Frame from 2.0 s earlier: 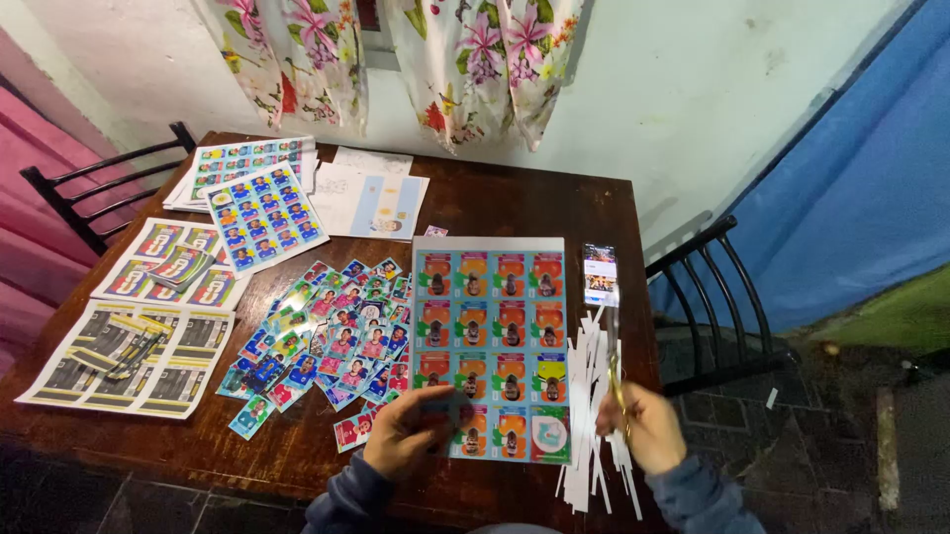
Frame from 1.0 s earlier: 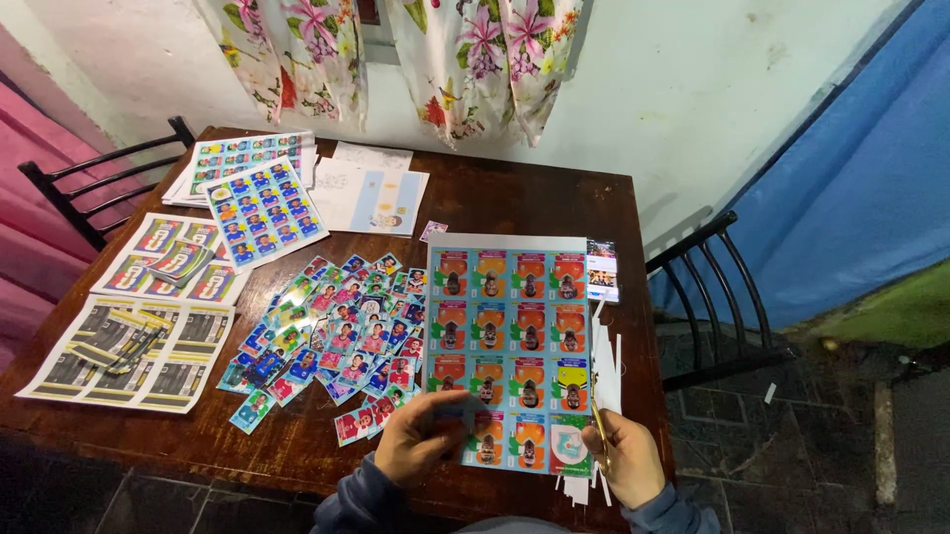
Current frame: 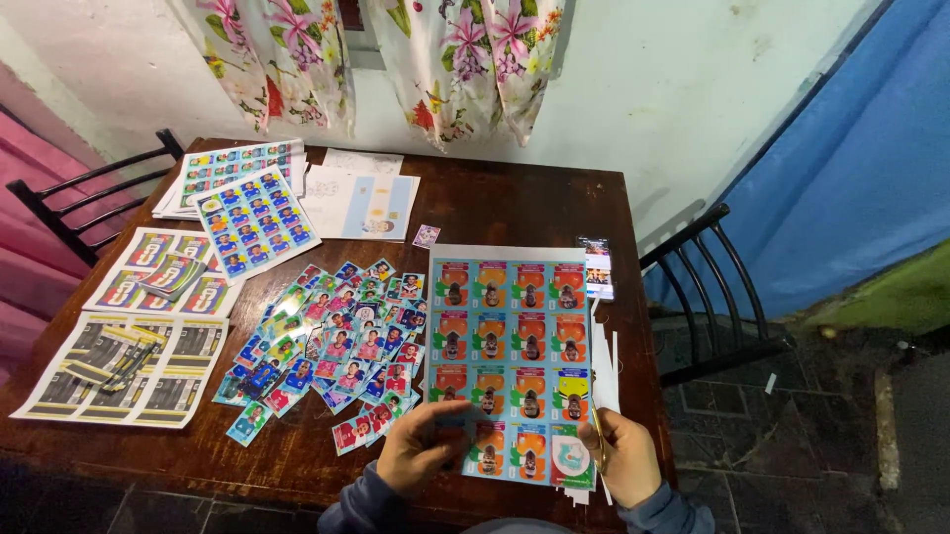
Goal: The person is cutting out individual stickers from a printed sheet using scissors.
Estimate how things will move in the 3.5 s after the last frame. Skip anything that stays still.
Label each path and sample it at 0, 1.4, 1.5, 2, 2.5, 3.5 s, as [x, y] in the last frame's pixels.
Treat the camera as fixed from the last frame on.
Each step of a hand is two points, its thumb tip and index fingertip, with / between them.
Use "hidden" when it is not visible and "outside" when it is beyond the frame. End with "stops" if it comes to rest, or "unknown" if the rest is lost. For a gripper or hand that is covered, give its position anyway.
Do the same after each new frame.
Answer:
sticker sheet of orange-shirted players: [509, 363] [494, 347] [482, 336] [468, 318] [464, 319] [509, 363]
gold-handled scissors: [595, 415] [618, 382] [615, 393] [585, 427] [579, 426] [647, 361]
left hand: [452, 447]/[464, 403] [445, 438]/[451, 392] [437, 432]/[443, 384] [441, 415]/[439, 372] [437, 418]/[436, 373] [435, 440]/[452, 416]
right hand: [578, 424]/[574, 427] [608, 417]/[600, 432] [612, 427]/[603, 445] [586, 477]/[588, 484] [584, 479]/[586, 486] [616, 376]/[632, 355]

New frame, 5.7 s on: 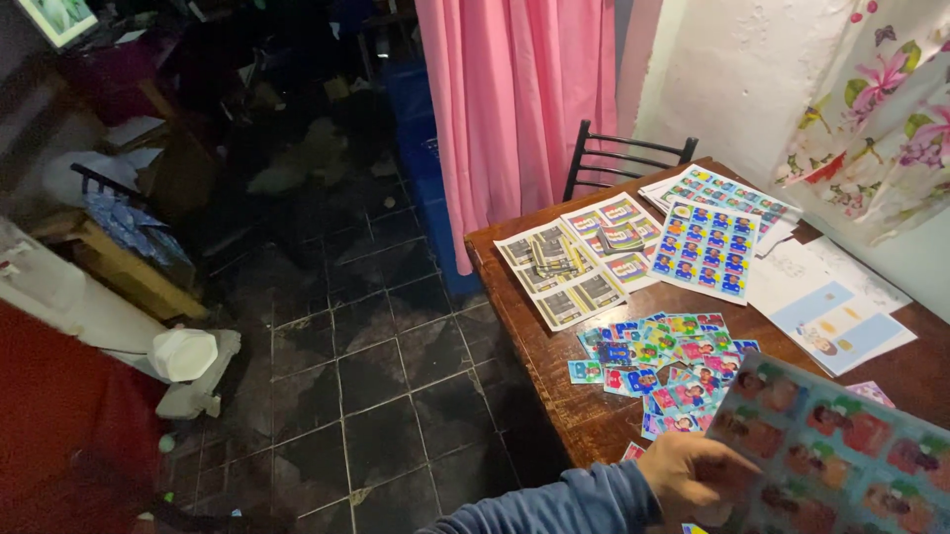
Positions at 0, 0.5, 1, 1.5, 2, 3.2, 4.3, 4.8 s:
sticker sheet of orange-shirted players: [831, 460] [889, 514] [903, 520] outside outside outside outside outside
left hand: [729, 503]/[744, 481] [747, 463]/[775, 469] [757, 500]/[781, 471] [760, 519]/[798, 496] [747, 511]/[793, 491] [744, 514]/[786, 493] outside/[781, 532] outside/[784, 533]

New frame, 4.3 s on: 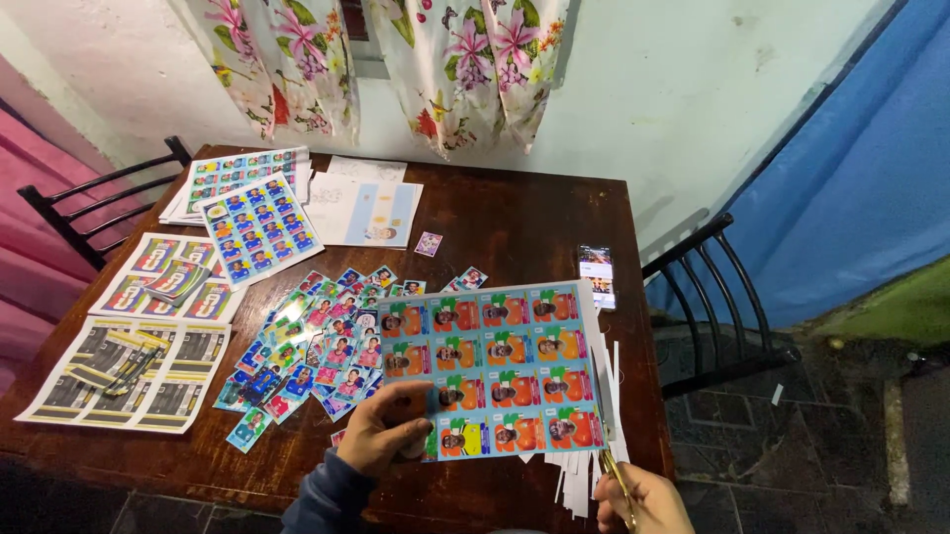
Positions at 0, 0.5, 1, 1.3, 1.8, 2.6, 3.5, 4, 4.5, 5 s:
sticker sheet of orange-shirted players: [490, 372] [491, 372] [495, 376] [504, 392] [506, 390] [512, 405] [510, 404] [522, 437] [528, 378] [450, 301]
gold-handled scissors: [609, 452] [607, 451] [610, 460] [616, 451] [617, 450] [622, 446] [628, 419] [587, 393] [633, 353] [588, 433]
left hand: [424, 425]/[428, 391] [425, 424]/[430, 390] [430, 427]/[436, 393] [436, 437]/[445, 403] [439, 435]/[446, 403] [444, 443]/[452, 407] [442, 441]/[450, 406] [430, 449]/[441, 434] [460, 462]/[462, 446] [429, 392]/[426, 358]
right hand: [610, 475]/[603, 498] [603, 485]/[604, 500] [604, 489]/[604, 502] [612, 475]/[604, 473] [607, 474]/[601, 473] [617, 474]/[611, 470] [620, 454]/[614, 457] [586, 441]/[588, 427] [604, 393]/[601, 372] [589, 470]/[585, 481]

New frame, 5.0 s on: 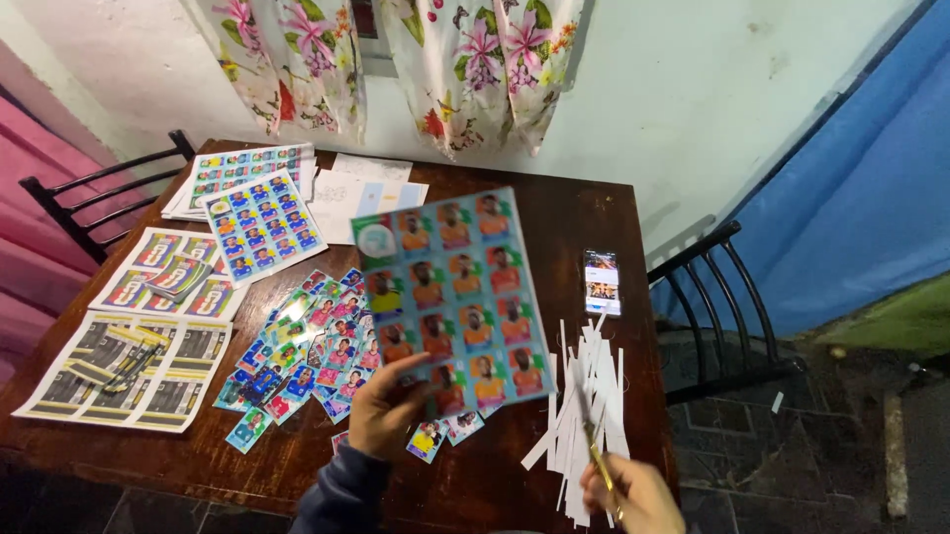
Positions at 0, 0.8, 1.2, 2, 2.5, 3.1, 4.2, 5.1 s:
sticker sheet of orange-shirted players: [453, 304] [458, 307] [459, 308] [462, 311] [458, 309] [457, 310] [471, 333] [484, 348]
left hand: [431, 396]/[429, 361] [436, 395]/[434, 361] [438, 400]/[435, 365] [439, 403]/[436, 368] [438, 402]/[436, 368] [436, 401]/[433, 367] [441, 420]/[442, 384] [456, 432]/[456, 398]

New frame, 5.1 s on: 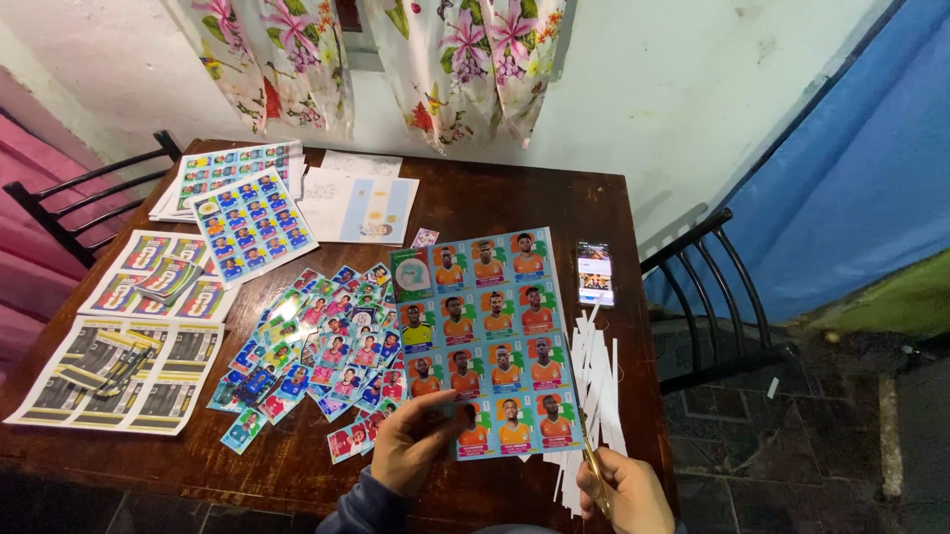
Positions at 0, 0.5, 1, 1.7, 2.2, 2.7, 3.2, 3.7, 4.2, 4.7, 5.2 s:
sticker sheet of orange-shirted players: [481, 343] [480, 344] [503, 367] [504, 367] [510, 376] [521, 390] [522, 390] [520, 388] [527, 396] [531, 399] [514, 387]
gold-handled scissors: [588, 445] [587, 445] [598, 431] [599, 432] [601, 432] [610, 420] [611, 418] [609, 416] [614, 415] [616, 417] [613, 400]
left hand: [454, 426]/[454, 393] [453, 426]/[453, 394] [467, 448]/[469, 416] [469, 448]/[470, 415] [470, 452]/[473, 421] [475, 464]/[480, 434] [476, 464]/[482, 434] [474, 465]/[481, 433] [479, 471]/[486, 441] [480, 472]/[489, 440] [471, 462]/[477, 431]
right hand: [579, 466]/[582, 483] [577, 466]/[579, 481] [589, 450]/[576, 448] [585, 455]/[576, 456] [589, 453]/[581, 453] [604, 434]/[586, 428] [597, 436]/[589, 435] [595, 436]/[588, 431] [601, 427]/[593, 432] [602, 425]/[594, 431] [604, 430]/[598, 441]

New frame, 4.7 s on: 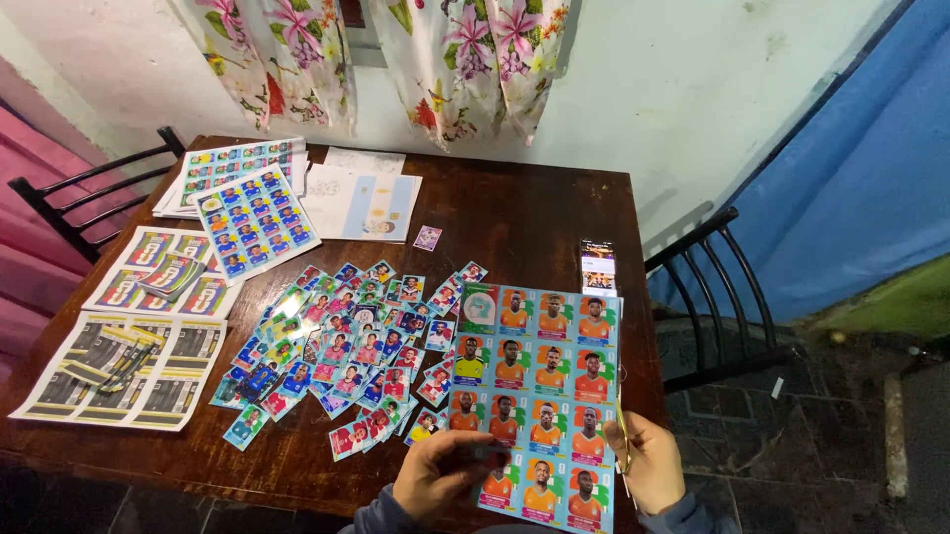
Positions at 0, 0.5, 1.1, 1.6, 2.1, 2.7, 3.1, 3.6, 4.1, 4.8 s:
sticker sheet of orange-shirted players: [533, 398] [516, 384] [496, 387] [489, 394] [488, 396] [489, 399] [491, 399] [500, 405] [500, 406] [490, 391]
gold-handled scissors: [619, 415] [616, 399] [589, 407] [579, 415] [579, 420] [580, 424] [582, 425] [587, 418] [587, 418] [622, 391]
left hand: [481, 470]/[491, 438] [472, 459]/[478, 428] [462, 423]/[462, 369] [452, 429]/[451, 375] [451, 433]/[449, 381] [452, 434]/[449, 381] [453, 435]/[451, 382] [459, 438]/[461, 386] [461, 438]/[461, 386] [454, 424]/[455, 375]
right hand: [604, 424]/[596, 430] [607, 429]/[600, 440] [573, 433]/[573, 428] [577, 435]/[573, 445] [578, 445]/[563, 444] [573, 445]/[563, 445] [571, 447]/[563, 444] [575, 428]/[564, 428] [576, 432]/[566, 433] [616, 425]/[606, 421]

